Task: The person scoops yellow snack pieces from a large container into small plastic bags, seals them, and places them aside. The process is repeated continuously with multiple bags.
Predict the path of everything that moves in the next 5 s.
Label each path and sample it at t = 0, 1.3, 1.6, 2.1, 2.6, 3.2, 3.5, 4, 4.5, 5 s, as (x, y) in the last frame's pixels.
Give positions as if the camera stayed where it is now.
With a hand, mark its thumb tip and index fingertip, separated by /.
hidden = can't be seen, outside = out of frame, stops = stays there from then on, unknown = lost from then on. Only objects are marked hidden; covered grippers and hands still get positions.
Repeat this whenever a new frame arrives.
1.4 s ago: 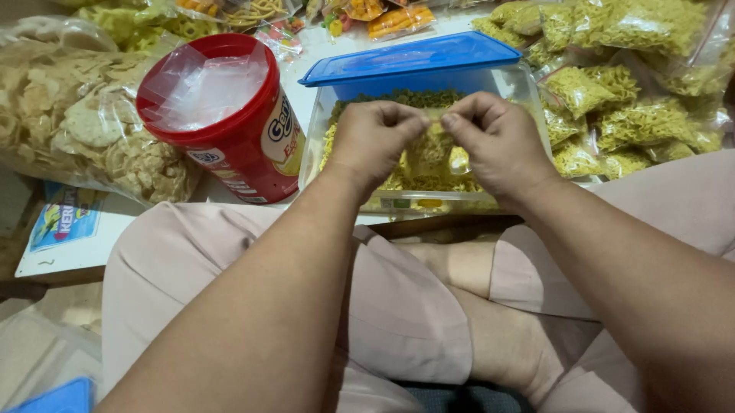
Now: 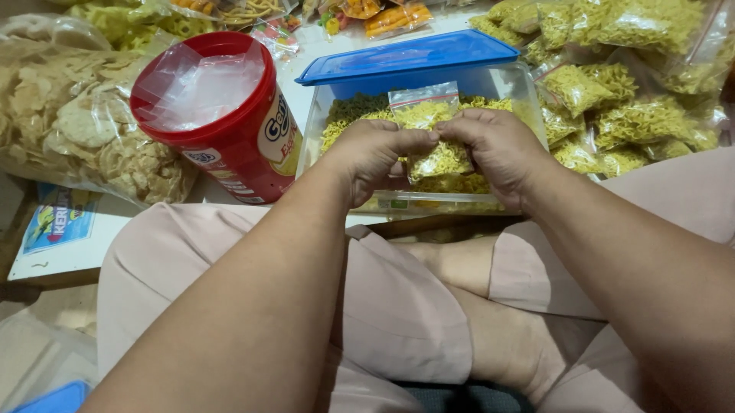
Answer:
small zip bag of yellow snacks: (432, 135) (438, 139) (423, 118) (421, 128) (421, 133) (595, 25) (590, 32) (582, 49) (539, 73) (542, 68)
left hand: (440, 141)/(413, 141) (439, 153)/(420, 155) (432, 125)/(414, 139) (430, 119)/(414, 135) (426, 117)/(408, 134) (391, 108)/(383, 122) (390, 113)/(384, 125) (398, 127)/(386, 132) (437, 200)/(431, 192) (447, 181)/(434, 187)
right hand: (437, 127)/(447, 136) (428, 127)/(445, 138) (432, 113)/(446, 129) (437, 135)/(451, 137) (429, 131)/(449, 145) (624, 38)/(609, 40) (604, 37)/(666, 29) (614, 59)/(663, 23) (563, 64)/(551, 57) (585, 114)/(535, 91)

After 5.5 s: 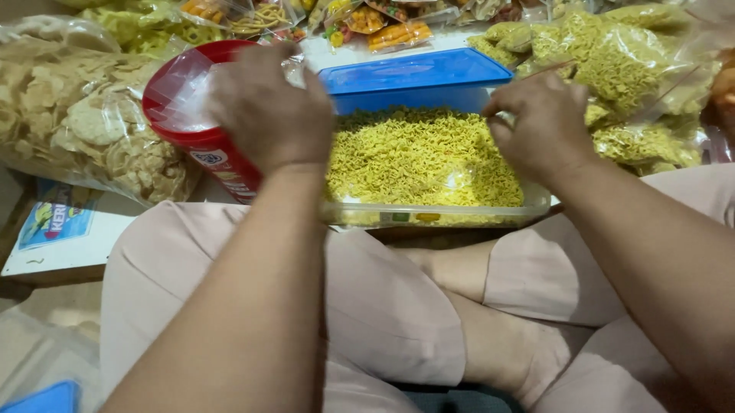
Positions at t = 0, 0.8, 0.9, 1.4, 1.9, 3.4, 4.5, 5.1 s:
small clear zip bag: hidden (161, 38) (155, 35) (198, 30) (424, 104) (426, 135) (427, 151) (428, 162)
left hand: (303, 66)/(295, 53) (140, 58)/(144, 50) (116, 70)/(116, 45) (165, 29)/(120, 25) (366, 118)/(345, 95) (428, 142)/(412, 143) (427, 177)/(427, 174) (444, 196)/(426, 167)
right hand: (482, 120)/(478, 117) (464, 139)/(460, 135) (464, 140)/(459, 136) (459, 133)/(455, 135) (450, 128)/(451, 139) (434, 148)/(432, 137) (433, 156)/(430, 151) (445, 165)/(440, 182)

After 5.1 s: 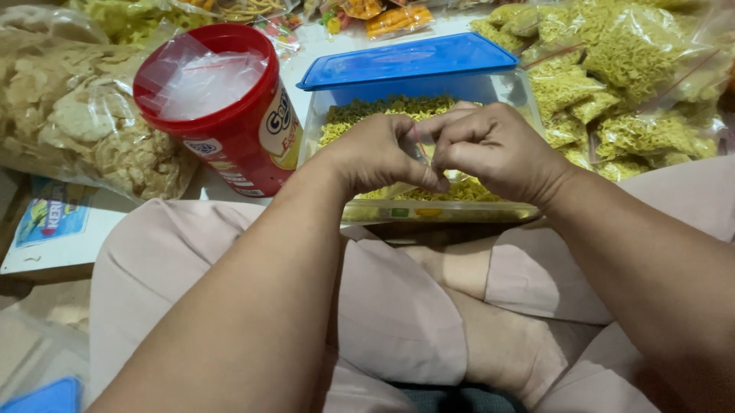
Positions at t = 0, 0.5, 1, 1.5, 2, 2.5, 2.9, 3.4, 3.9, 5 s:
small clear zip bag: (423, 153) (380, 116) (381, 127) (374, 140) (373, 147) (391, 168) (381, 135) (387, 146) (379, 131) (372, 160)
clear plastic spoon: hidden hidden (439, 188) (501, 120) (508, 112) (477, 114) (450, 146) (456, 117) (440, 83) (446, 136)
left hand: (440, 188)/(421, 158) (396, 145)/(372, 114) (411, 158)/(380, 112) (391, 169)/(367, 137) (387, 172)/(358, 140) (405, 193)/(382, 157) (395, 154)/(378, 129) (398, 170)/(379, 135) (389, 135)/(377, 113) (358, 166)/(354, 157)
right hand: (439, 156)/(435, 173) (454, 168)/(427, 159) (444, 199)/(432, 195) (514, 85)/(517, 78) (522, 68)/(535, 65) (496, 94)/(497, 82) (472, 119)/(477, 117) (486, 97)/(497, 94) (495, 39)/(501, 30) (487, 108)/(484, 108)

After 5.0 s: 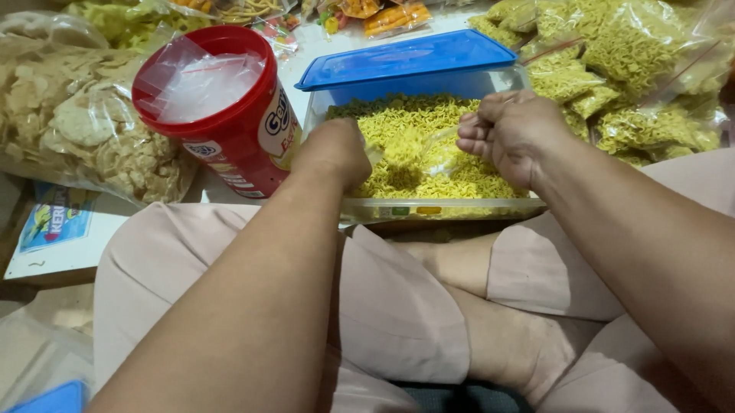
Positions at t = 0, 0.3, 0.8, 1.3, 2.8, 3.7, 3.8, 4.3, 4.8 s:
small clear zip bag: (372, 158) (390, 155) (379, 132) (366, 134) (378, 135) (364, 96) (359, 101) (339, 117) (335, 110)
clear plastic spoon: (446, 133) (449, 119) (428, 93) (473, 116) (433, 117) (446, 75) (443, 92) (438, 137) (442, 123)
left hand: (358, 165)/(354, 156) (388, 165)/(383, 135) (386, 150)/(383, 127) (368, 145)/(357, 120) (390, 156)/(369, 117) (364, 72)/(347, 56) (369, 66)/(354, 59) (340, 97)/(322, 73) (337, 112)/(326, 86)
right hand: (487, 104)/(483, 104) (490, 94)/(489, 86) (463, 61)/(460, 52) (490, 93)/(485, 91) (450, 101)/(452, 102) (506, 54)/(503, 49) (488, 72)/(480, 71) (464, 121)/(461, 125) (462, 115)/(449, 117)

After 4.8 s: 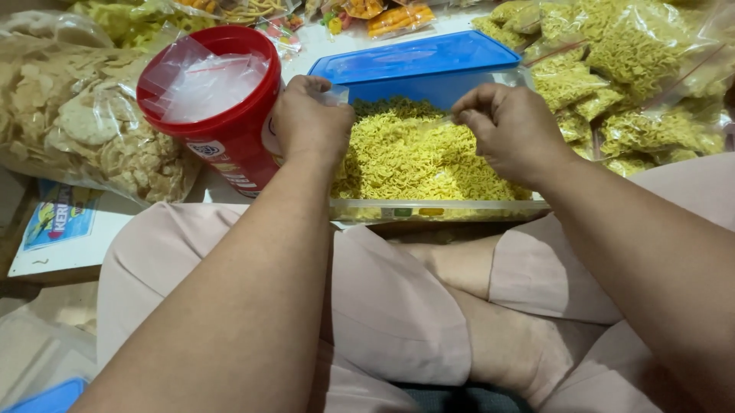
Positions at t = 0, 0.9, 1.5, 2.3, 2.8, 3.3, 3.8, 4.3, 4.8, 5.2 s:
small clear zip bag: (338, 109) (344, 112) (386, 131) (380, 107) (365, 125) (403, 147) (442, 140) (445, 142) (437, 141) (445, 147)
clear plastic spoon: (443, 123) (435, 110) (426, 106) (477, 104) (449, 143) hidden hidden hidden hidden hidden
left hand: (340, 111)/(329, 85) (345, 118)/(335, 89) (390, 143)/(384, 103) (394, 109)/(387, 82) (384, 113)/(341, 87) (421, 112)/(386, 93) (419, 113)/(419, 101) (445, 118)/(442, 108) (411, 106)/(418, 98) (441, 120)/(432, 109)
right hand: (463, 115)/(451, 117) (481, 93)/(481, 90) (457, 81)/(450, 84) (523, 96)/(514, 85) (489, 154)/(472, 146) (437, 223)/(433, 196) (454, 137)/(451, 125) (459, 124)/(455, 113) (471, 110)/(462, 107) (470, 116)/(461, 108)

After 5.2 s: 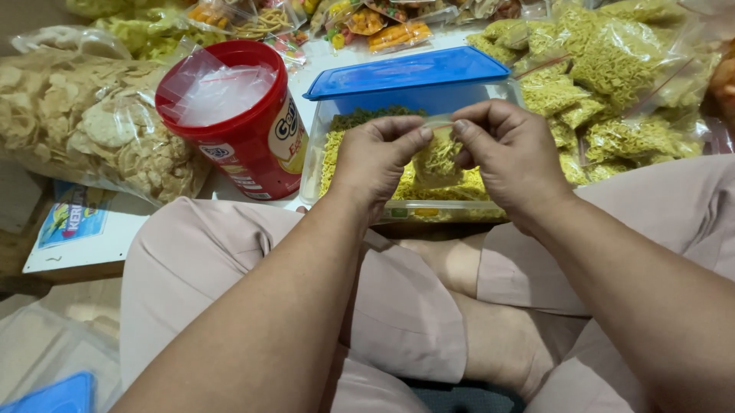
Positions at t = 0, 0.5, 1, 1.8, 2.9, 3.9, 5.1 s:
left hand: (434, 129)/(426, 120) (431, 140)/(434, 133) (408, 125)/(415, 123) (433, 129)/(432, 128) (436, 129)/(430, 126) (432, 137)/(427, 136) (453, 156)/(432, 158)
right hand: (460, 125)/(452, 118) (443, 134)/(438, 131) (450, 139)/(441, 136) (448, 131)/(448, 132) (464, 123)/(459, 125) (445, 132)/(446, 140) (446, 121)/(456, 135)

